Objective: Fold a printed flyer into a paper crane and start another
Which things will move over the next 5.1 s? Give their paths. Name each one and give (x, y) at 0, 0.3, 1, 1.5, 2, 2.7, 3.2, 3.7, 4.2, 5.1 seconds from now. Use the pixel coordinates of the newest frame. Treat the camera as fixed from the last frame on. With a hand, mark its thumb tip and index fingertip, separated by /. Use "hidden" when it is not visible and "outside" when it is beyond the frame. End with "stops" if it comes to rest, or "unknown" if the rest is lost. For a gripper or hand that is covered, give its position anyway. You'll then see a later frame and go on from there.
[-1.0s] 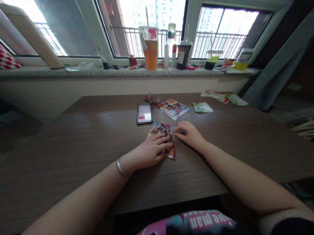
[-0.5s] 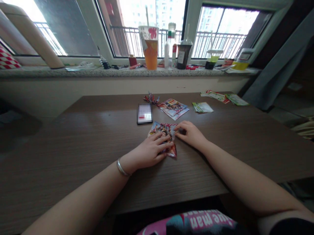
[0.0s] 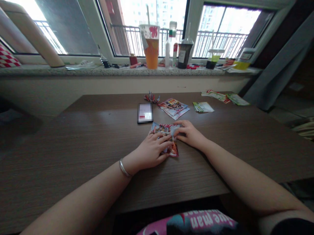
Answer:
left hand: (170, 155)/(174, 145) (169, 155)/(174, 144) (168, 154)/(176, 144) (170, 154)/(176, 142) (170, 154)/(177, 141) (170, 155)/(173, 139) (170, 159)/(169, 133) (170, 156)/(167, 127) (170, 154)/(168, 127) (169, 155)/(170, 136)
right hand: (176, 137)/(175, 137) (175, 136)/(174, 137) (176, 132)/(173, 130) (176, 130)/(174, 129) (177, 129)/(176, 125) (178, 128)/(183, 131) (180, 126)/(184, 130) (176, 132)/(177, 132) (177, 133)/(178, 134) (181, 135)/(183, 133)

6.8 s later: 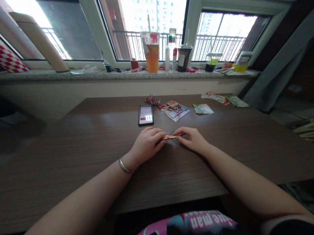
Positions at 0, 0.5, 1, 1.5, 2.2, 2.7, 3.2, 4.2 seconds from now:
creased printed flyer sheet: (167, 138) (166, 136) (167, 135) (168, 136) (166, 131) (167, 132) (167, 133) (167, 136)
right hand: (177, 138)/(173, 136) (172, 144)/(170, 139) (174, 136)/(172, 136) (172, 138)/(171, 136) (174, 136)/(173, 137) (175, 135)/(174, 135) (173, 135)/(172, 136) (172, 140)/(171, 140)

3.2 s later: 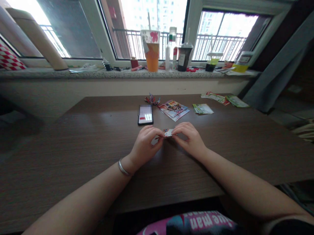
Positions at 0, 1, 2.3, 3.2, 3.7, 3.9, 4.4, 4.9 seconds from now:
left hand: (163, 138)/(165, 139) (162, 139)/(164, 140) (164, 140)/(162, 144) (164, 141)/(162, 144) (163, 142)/(165, 145) (163, 142)/(165, 146) (163, 141)/(164, 145) (164, 141)/(164, 141)

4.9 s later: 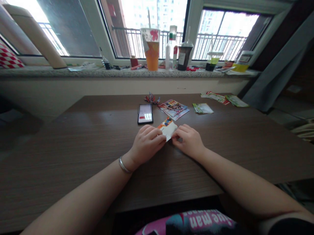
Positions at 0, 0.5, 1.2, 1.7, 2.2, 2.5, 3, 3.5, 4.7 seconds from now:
creased printed flyer sheet: (167, 129) (168, 129) (165, 128) (168, 128) (165, 133) stops
left hand: (164, 140)/(164, 140) (155, 132)/(160, 128) (155, 134)/(158, 127) (158, 133)/(162, 133) (157, 133)/(159, 130) (159, 135)/(159, 128) (160, 138)/(161, 136) (164, 147)/(172, 146) (166, 148)/(171, 147)
right hand: (175, 137)/(175, 140) (176, 137)/(176, 139) (176, 133)/(174, 127) (177, 134)/(174, 132) (173, 141)/(172, 142) (173, 143)/(172, 143) (174, 142)/(172, 143) (174, 140)/(172, 140) (173, 133)/(173, 127)

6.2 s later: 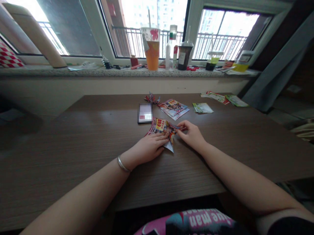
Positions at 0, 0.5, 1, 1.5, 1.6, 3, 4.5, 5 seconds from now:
left hand: (164, 148)/(171, 142) (164, 148)/(171, 140) (164, 147)/(172, 135) (167, 149)/(167, 124) (167, 150)/(167, 123) (166, 141)/(168, 129) (164, 137)/(164, 125) (164, 138)/(163, 131)
right hand: (177, 130)/(177, 128) (176, 132)/(179, 133) (176, 132)/(177, 132) (175, 134)/(175, 133) (175, 134)/(176, 134) (172, 137)/(169, 137) (171, 136)/(169, 133) (171, 135)/(168, 134)

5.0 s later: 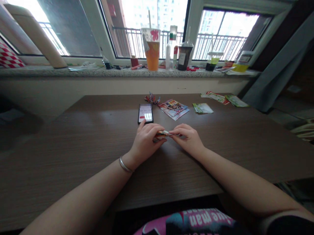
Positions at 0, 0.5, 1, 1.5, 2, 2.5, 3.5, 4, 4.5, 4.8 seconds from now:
left hand: (164, 138)/(163, 131) (165, 136)/(164, 135) (162, 135)/(164, 133) (163, 135)/(164, 132) (163, 135)/(164, 134) (163, 136)/(164, 136) (164, 138)/(164, 139) (165, 139)/(164, 141) stops

